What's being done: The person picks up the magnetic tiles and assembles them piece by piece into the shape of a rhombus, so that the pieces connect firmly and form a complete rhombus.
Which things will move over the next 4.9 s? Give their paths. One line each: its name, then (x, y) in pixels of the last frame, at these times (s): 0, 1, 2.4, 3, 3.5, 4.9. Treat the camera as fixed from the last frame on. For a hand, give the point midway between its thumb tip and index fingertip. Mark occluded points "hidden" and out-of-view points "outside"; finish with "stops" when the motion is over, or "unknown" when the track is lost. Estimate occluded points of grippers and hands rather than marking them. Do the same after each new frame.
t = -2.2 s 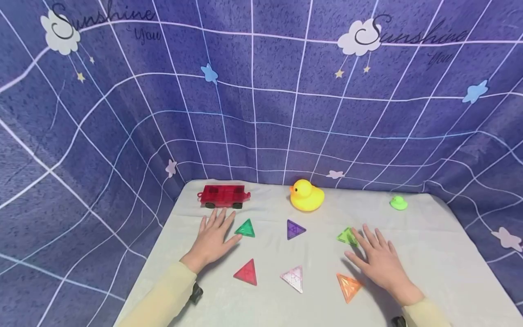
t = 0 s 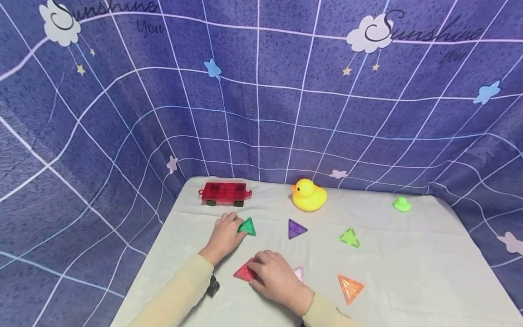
red triangle tile: (246, 271) (246, 266) (248, 249) (249, 239) stops
left hand: (239, 228) (235, 231) (233, 237) (234, 237) (235, 238) (233, 242)
right hand: (243, 273) (243, 268) (245, 249) (246, 241) stops

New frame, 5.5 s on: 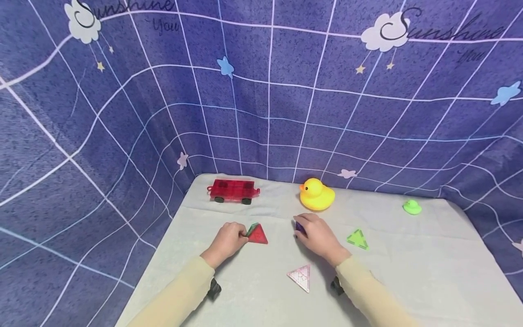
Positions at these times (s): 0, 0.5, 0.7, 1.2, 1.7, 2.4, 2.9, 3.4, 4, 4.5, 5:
purple triangle tile: (300, 227) (302, 227) (302, 228) (302, 228) (303, 231) (303, 233) (300, 233) (290, 234) (279, 233) (271, 232) (267, 231)
right hand: (289, 224) (302, 229) (302, 228) (303, 231) (305, 232) (303, 234) (301, 236) (291, 240) (278, 238) (269, 238) (264, 239)

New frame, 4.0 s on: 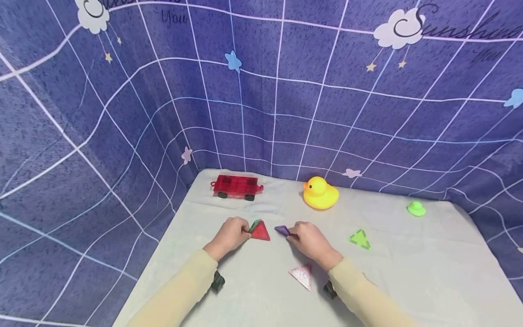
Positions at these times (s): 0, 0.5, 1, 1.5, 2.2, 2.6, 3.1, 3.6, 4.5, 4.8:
purple triangle tile: (283, 231) (275, 230) (270, 228) stops
left hand: (243, 235) (242, 235) (243, 235) (243, 235) (244, 236) (244, 236) (244, 236) (244, 235) (279, 261) (289, 268)
right hand: (282, 236) (273, 235) (267, 236) (264, 237) (262, 237) (263, 238) (263, 237) (263, 238) (316, 231) (331, 231)

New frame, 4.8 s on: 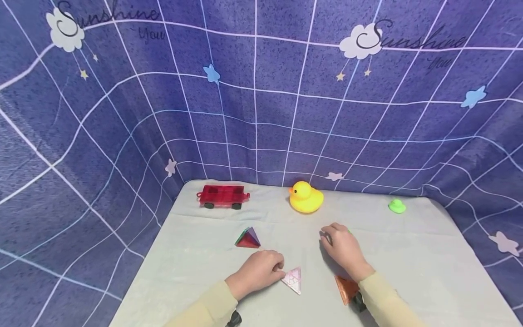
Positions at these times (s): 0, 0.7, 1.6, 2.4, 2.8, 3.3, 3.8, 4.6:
pink triangle tile: (293, 280) (293, 279) (293, 281) (290, 283) (290, 283) (288, 275) (283, 260) (279, 250)
lime green triangle tile: (345, 239) (345, 239) (346, 238) (345, 238) (344, 238) (338, 239) (330, 239) (314, 242)
left hand: (277, 272) (281, 280) (281, 279) (279, 284) (279, 284) (278, 278) (272, 265) (269, 256)
right hand: (317, 233) (336, 238) (341, 239) (340, 239) (339, 239) (333, 239) (324, 240) (309, 243)

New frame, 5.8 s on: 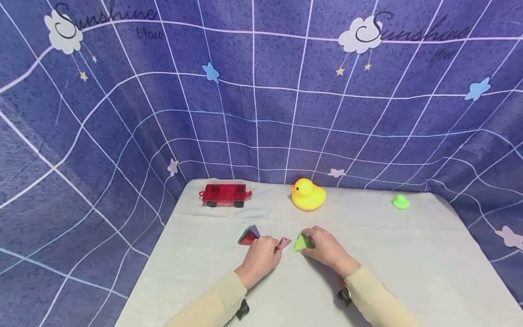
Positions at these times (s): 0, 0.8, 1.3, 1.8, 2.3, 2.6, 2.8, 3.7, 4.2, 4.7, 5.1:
right hand: (297, 243) (289, 245) (287, 245) (287, 245) (287, 245) (287, 245) (288, 245) (318, 250) (342, 268) (348, 281) (350, 283)

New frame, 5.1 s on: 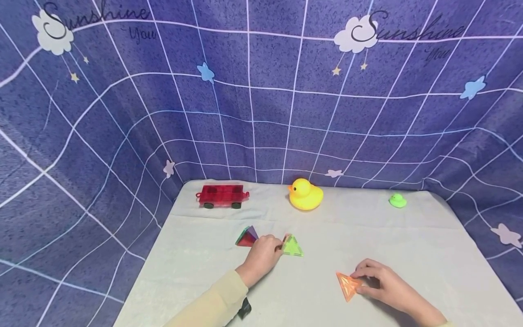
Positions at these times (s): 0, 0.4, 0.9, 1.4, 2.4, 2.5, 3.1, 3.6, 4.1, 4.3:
orange triangle tile: (348, 285) (350, 285) (352, 284) (348, 281) (322, 256) (320, 254) (311, 249) (306, 245) (301, 242) (300, 241)
right hand: (348, 283) (349, 284) (349, 281) (346, 278) (324, 261) (322, 261) (311, 257) (305, 254) (298, 250) (298, 250)

